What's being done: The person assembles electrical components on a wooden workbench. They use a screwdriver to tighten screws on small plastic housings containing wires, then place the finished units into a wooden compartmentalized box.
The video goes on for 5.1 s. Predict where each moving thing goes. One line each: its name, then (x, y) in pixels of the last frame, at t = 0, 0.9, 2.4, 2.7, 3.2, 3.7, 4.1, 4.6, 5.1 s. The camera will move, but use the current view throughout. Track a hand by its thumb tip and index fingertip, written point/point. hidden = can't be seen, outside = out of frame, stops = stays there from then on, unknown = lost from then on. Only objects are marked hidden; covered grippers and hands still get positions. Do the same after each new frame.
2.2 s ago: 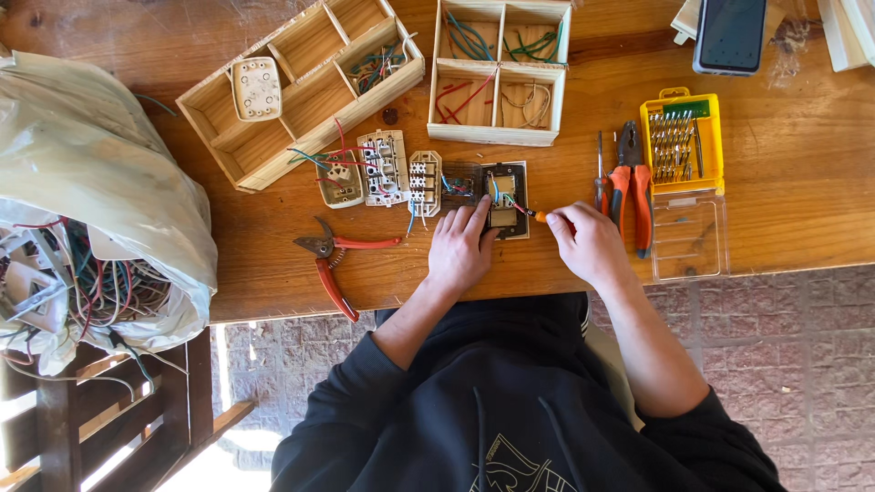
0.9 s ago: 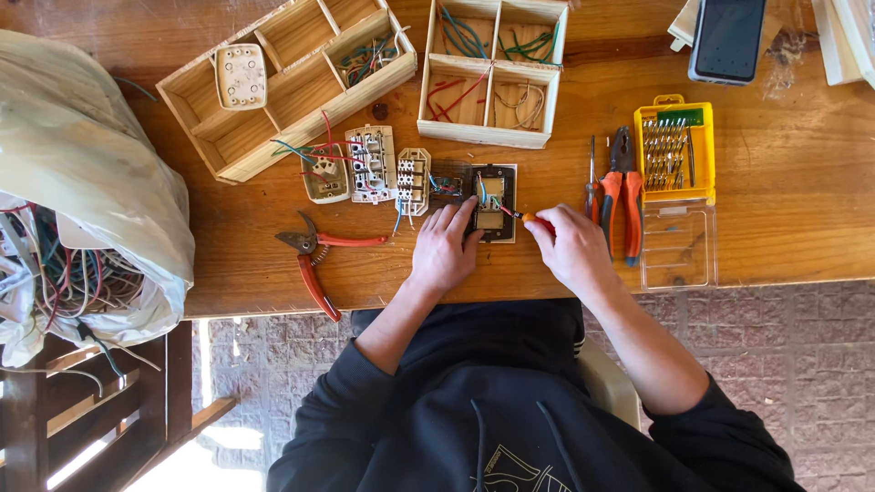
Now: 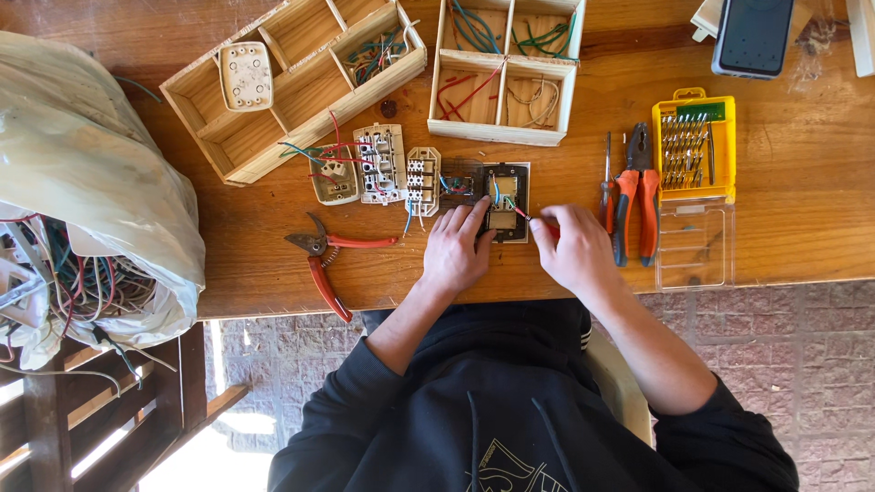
red and orange screwdriver: (543, 223) (539, 218) (581, 213) (559, 230) (554, 235) (555, 237) (555, 234) (554, 228) (581, 208)
short red wire: (521, 212) (518, 210) (544, 202) (526, 228) (510, 241) (517, 239) (507, 244) (505, 246) hidden
left hand: (493, 232)/(488, 198) (491, 231)/(486, 198) (493, 235)/(487, 202) (509, 242)/(514, 236) (502, 244)/(506, 250) (504, 254)/(510, 262) (500, 256)/(508, 259) (494, 251)/(501, 249) (467, 161)/(469, 158)
right hand: (533, 222)/(544, 215) (532, 217)/(536, 216) (543, 201)/(541, 199) (519, 229)/(519, 227) (506, 235)/(515, 234) (514, 242)/(510, 236) (510, 236)/(513, 233) (507, 238)/(528, 241) (543, 204)/(540, 201)

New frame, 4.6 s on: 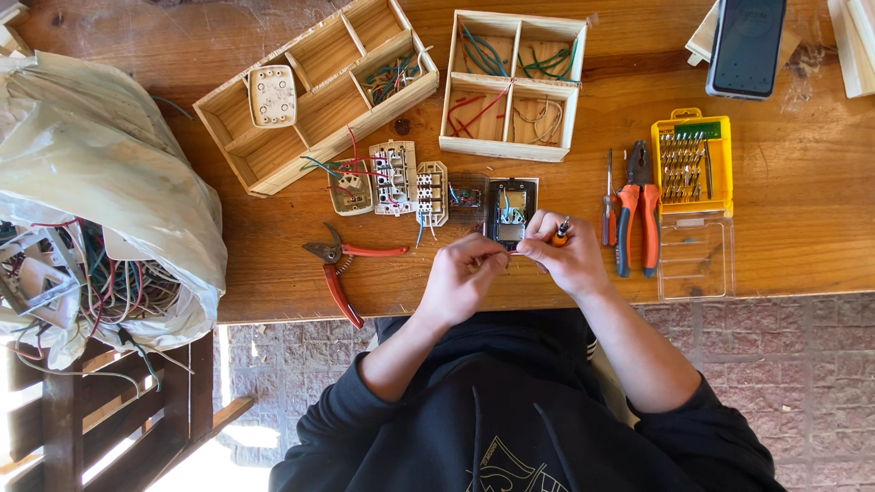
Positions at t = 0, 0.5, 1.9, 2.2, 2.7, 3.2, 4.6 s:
red and orange screwdriver: (561, 236) (586, 218) (559, 213) (559, 215) (558, 217) (554, 218) (546, 226)
left hand: (503, 257)/(511, 255) (479, 173)/(481, 170) (512, 228)/(509, 210) stops
right hand: (516, 245)/(536, 249) (550, 214)/(547, 211) (560, 210)/(560, 209) (556, 221)/(558, 209) (554, 219)/(559, 215) (553, 225)/(555, 213) (533, 220)/(527, 214)

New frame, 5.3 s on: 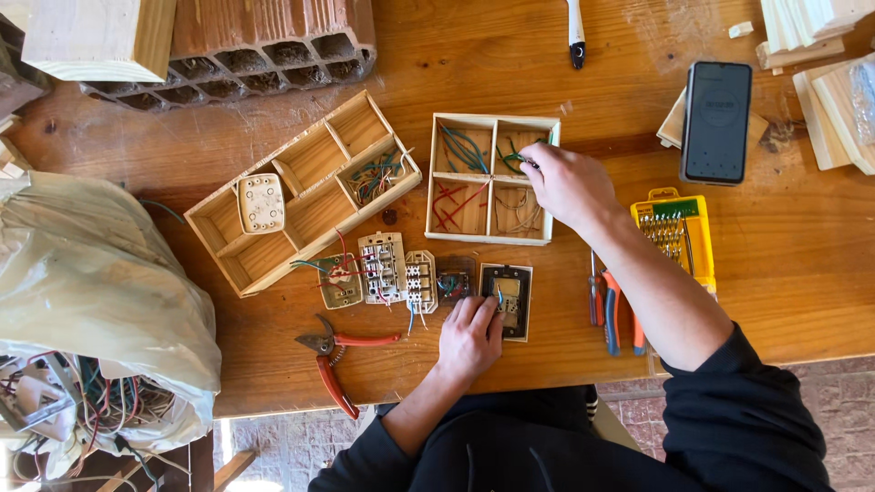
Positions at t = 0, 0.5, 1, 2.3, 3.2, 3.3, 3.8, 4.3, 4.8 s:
red and orange screwdriver: (536, 164) (569, 205) (550, 304) (561, 328) (555, 332) (555, 332) (550, 334) (546, 334) (538, 334)
black-framed socket plate: (506, 301) (505, 300) (505, 311) (508, 328) (514, 320) (514, 321) (512, 320) (508, 319) (503, 320)
left hand: (501, 312)/(497, 299) (499, 313)/(497, 300) (494, 320)/(496, 308) (517, 362)/(507, 328) (510, 355)/(510, 320) (510, 355)/(510, 319) (508, 356)/(509, 321) (504, 354)/(504, 320) (499, 354)/(499, 321)
right hand: (527, 165)/(524, 158) (546, 202)/(544, 198) (545, 312)/(542, 296) (565, 334)/(561, 321) (556, 340)/(554, 328) (558, 340)/(556, 328) (552, 338)/(552, 332) (544, 342)/(545, 329) (527, 340)/(534, 331)

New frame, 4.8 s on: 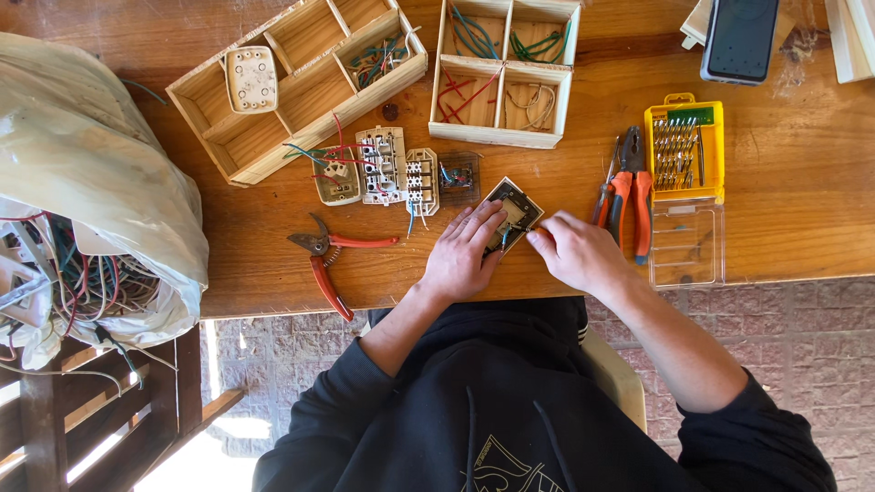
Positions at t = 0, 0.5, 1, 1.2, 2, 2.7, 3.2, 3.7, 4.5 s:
red and orange screwdriver: (543, 232) (543, 233) (540, 230) (540, 231) (541, 228) (541, 229) (539, 229) (540, 230) (553, 201)
right hand: (532, 237)/(539, 231) (532, 235)/(533, 228) (530, 235)/(527, 222) (529, 228)/(529, 224) (527, 221)/(548, 231) (535, 237)/(540, 221) (529, 232)/(532, 227) (533, 234)/(535, 225) (541, 201)/(543, 189)

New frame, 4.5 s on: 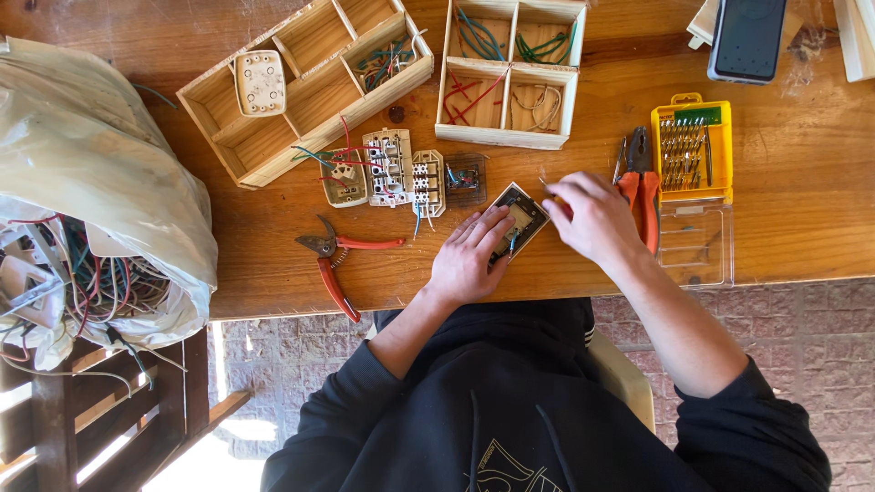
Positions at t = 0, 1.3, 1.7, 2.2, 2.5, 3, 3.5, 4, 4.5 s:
short blue wire: (513, 243) (526, 228) (518, 238) (530, 232) (532, 235) (532, 238) (523, 227) (509, 76) (475, 38)
left hand: (508, 257)/(513, 218) (510, 244)/(514, 245) (506, 259)/(510, 261) (516, 259)/(519, 270) (523, 256)/(528, 268) (516, 256)/(524, 270) (505, 248)/(508, 253) (514, 259)/(508, 252) (492, 248)/(503, 247)
right hand: (548, 202)/(550, 190) (513, 233)/(512, 226) (511, 241)/(508, 245) (516, 244)/(510, 238) (520, 246)/(514, 242) (514, 251)/(511, 250) (499, 234)/(516, 241) (498, 76)/(506, 90) (495, 36)/(502, 34)

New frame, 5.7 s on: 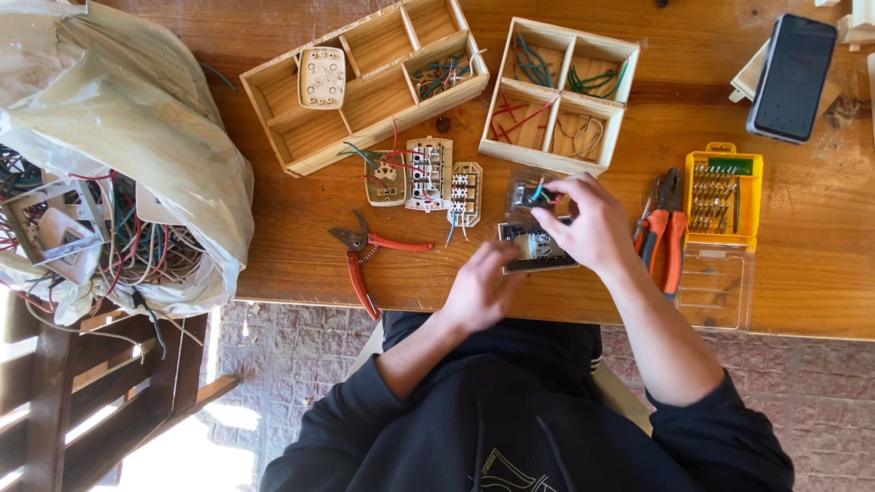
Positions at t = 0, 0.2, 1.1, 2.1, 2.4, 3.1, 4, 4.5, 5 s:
red and orange screwdriver: hidden hidden (610, 235) (560, 247) (559, 245) (558, 246) (564, 247) (575, 249) (577, 199)
smoky translucent switch housing: (532, 197) (534, 228) (527, 229) (515, 228) stops
small red wire piece: hidden hidden (529, 227) (529, 227) (529, 227) (529, 227) (529, 227) (544, 226) (557, 173)
left hand: (522, 274)/(522, 256) (532, 262)/(514, 208) (531, 234)/(535, 209) (517, 231)/(521, 208) (517, 232)/(522, 209) (520, 233)/(527, 211) stops
right hand: (536, 209)/(548, 188) (545, 238)/(556, 215) (607, 246)/(619, 235) (563, 255)/(570, 249) (563, 252)/(567, 247) (556, 248)/(563, 247) (549, 245)/(559, 237) (555, 242)/(557, 230) (556, 179)/(557, 177)

